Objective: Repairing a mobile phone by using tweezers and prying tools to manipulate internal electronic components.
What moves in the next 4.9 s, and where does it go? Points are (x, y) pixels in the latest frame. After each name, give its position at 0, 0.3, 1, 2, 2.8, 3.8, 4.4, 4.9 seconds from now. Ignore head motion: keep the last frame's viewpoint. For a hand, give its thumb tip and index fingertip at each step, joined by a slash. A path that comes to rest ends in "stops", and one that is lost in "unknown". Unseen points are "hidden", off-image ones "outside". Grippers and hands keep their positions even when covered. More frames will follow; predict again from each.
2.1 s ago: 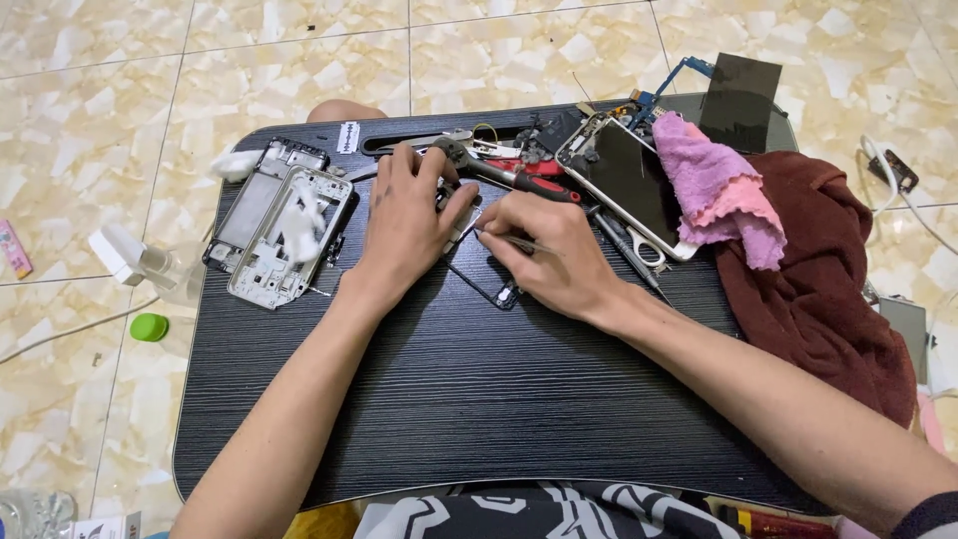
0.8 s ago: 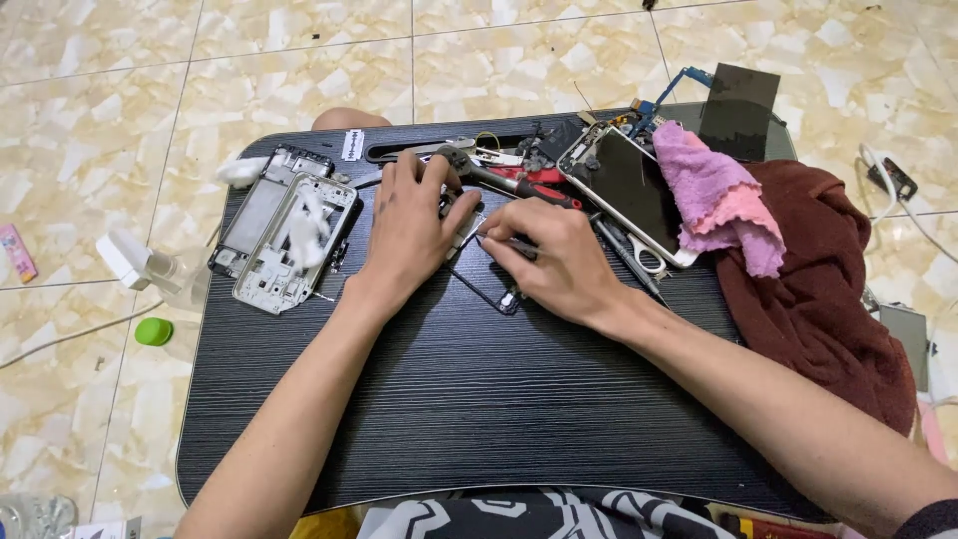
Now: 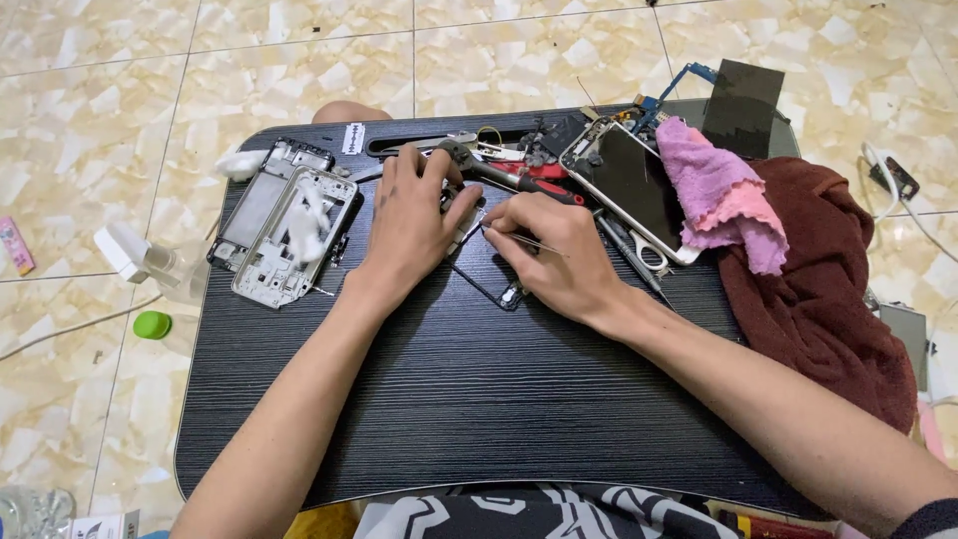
metal tweezers: (521, 238) (520, 237) (515, 242) (511, 236) (498, 258) (503, 244) stops
black phone frame with circuit board: (469, 238) (468, 237) (464, 236) (455, 232) stops
left hand: (481, 188)/(452, 184) (481, 189)/(453, 183) (478, 185)/(451, 181) (464, 174)/(441, 175) stops
right hand: (494, 230)/(503, 240) (494, 230)/(500, 239) (485, 237)/(493, 239) (474, 233)/(483, 226) (460, 253)/(476, 255) stops

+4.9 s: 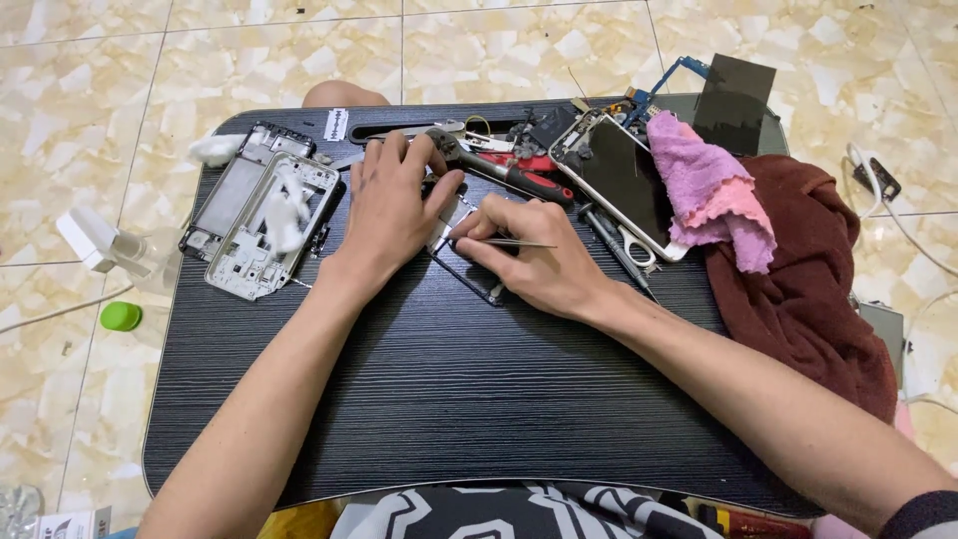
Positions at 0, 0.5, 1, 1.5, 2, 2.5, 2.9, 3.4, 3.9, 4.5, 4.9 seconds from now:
metal tweezers: (503, 243) (501, 244) (508, 243) (510, 245) (508, 248) (505, 251) (508, 245) (506, 245) (525, 233) (514, 239) (512, 243)
right hand: (461, 244)/(476, 244) (463, 247)/(473, 249) (471, 243)/(480, 246) (470, 243)/(483, 243) (467, 245)/(482, 246) (467, 248)/(481, 250) (474, 238)/(486, 246) (473, 240)/(482, 246) (483, 238)/(497, 238) (476, 241)/(487, 243) (471, 245)/(484, 248)

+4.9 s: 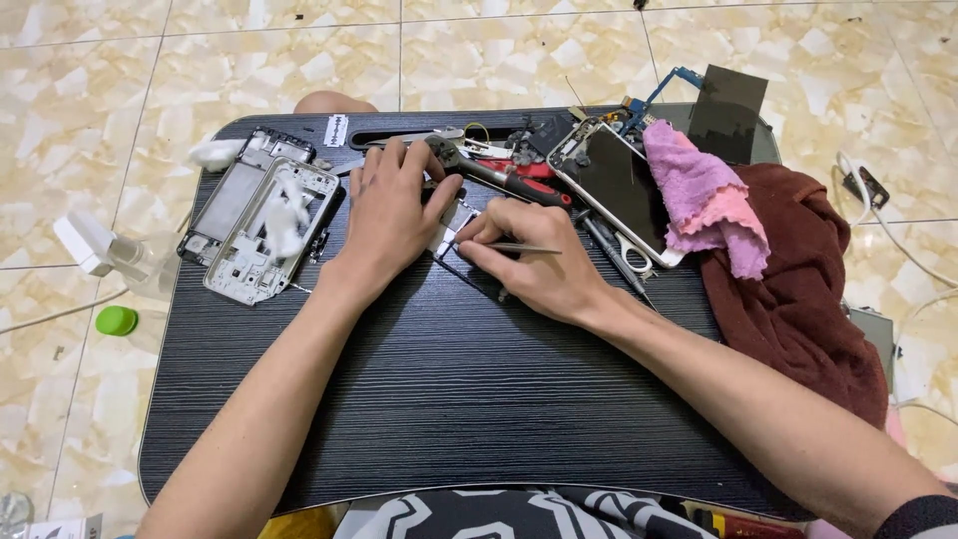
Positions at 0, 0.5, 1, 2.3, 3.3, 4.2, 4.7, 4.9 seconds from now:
right hand: (467, 248)/(480, 251) (468, 248)/(482, 251) (471, 242)/(484, 247) (464, 247)/(478, 251) (468, 241)/(482, 245) (471, 244)/(484, 247) (475, 233)/(489, 233) (475, 234)/(488, 237)

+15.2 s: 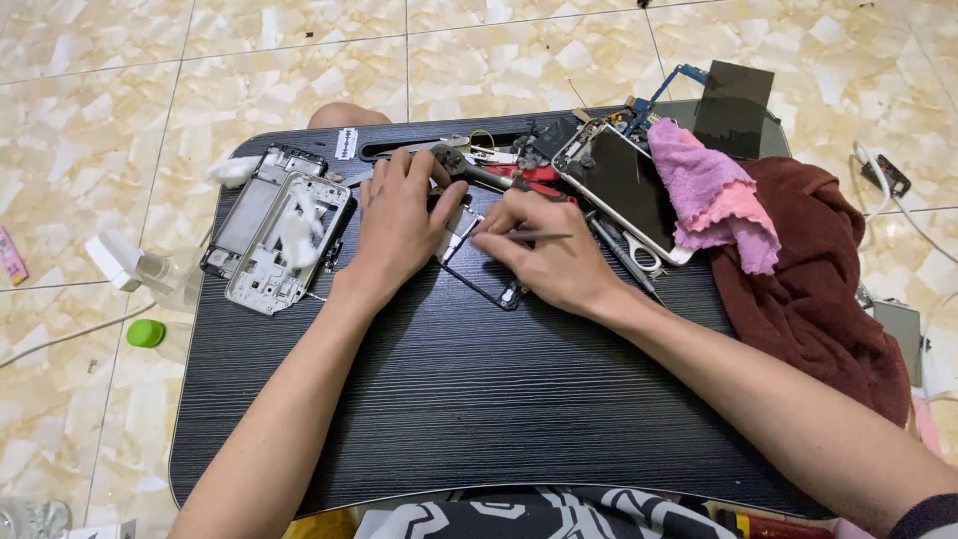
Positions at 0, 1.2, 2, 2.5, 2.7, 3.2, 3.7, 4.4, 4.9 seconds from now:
black phone frame with circuit board: (458, 238) (459, 239) (449, 248) (448, 259) (448, 258) (450, 255) (447, 248) stops
left hand: (467, 185)/(443, 187) (466, 186)/(442, 189) (464, 188)/(443, 193) (465, 191)/(453, 193) (450, 206)/(450, 198) (446, 218)/(455, 199) (448, 204)/(470, 191) (451, 195)/(450, 194) (450, 193)/(446, 192)

